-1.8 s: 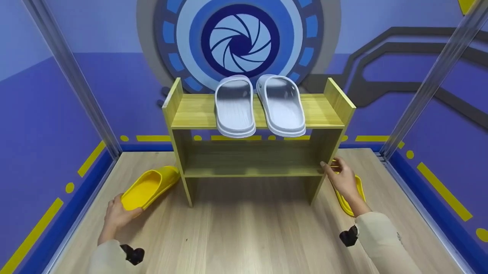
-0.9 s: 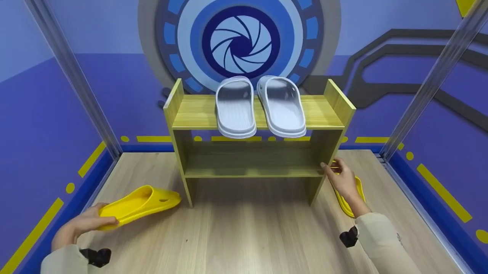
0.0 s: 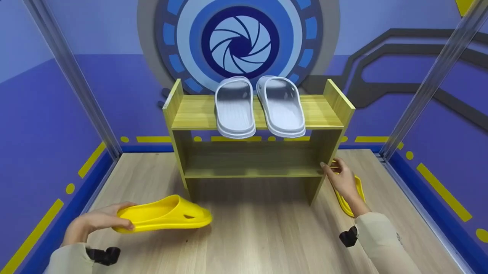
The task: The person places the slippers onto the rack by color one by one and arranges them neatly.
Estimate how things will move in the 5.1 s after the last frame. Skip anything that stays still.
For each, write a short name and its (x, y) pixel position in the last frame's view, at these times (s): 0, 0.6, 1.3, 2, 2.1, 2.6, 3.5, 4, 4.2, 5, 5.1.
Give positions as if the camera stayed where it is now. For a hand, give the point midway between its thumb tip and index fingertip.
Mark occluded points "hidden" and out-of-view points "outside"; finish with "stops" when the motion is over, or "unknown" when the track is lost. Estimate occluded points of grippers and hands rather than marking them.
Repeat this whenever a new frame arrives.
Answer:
yellow slipper: (162, 215) (189, 198) (205, 184) (216, 175) (219, 173) (221, 165) (229, 162) (230, 157) stops
left hand: (141, 218) (162, 202) (179, 192) (194, 187) (198, 187) (206, 184) (228, 184) (231, 177) (230, 176) (184, 156) (182, 153)

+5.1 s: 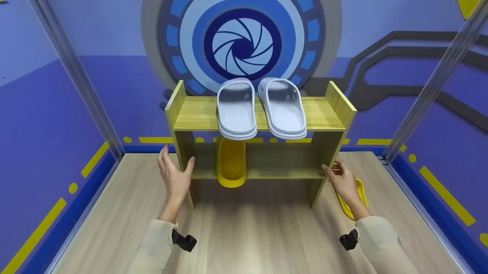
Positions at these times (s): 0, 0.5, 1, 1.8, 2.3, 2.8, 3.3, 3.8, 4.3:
right hand: (328, 165) (328, 166) (329, 165) (355, 185) (357, 198) (359, 206) (359, 206) (362, 204) (364, 201)

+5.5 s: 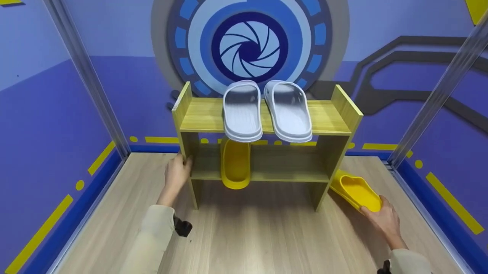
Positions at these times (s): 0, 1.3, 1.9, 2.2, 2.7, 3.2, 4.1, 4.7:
yellow slipper: (355, 191) (351, 219) (319, 208) (308, 191) (304, 176) (299, 171) (283, 163) (281, 161)
right hand: (373, 203) (379, 218) (349, 208) (341, 199) (332, 193) (320, 189) (294, 185) (289, 182)

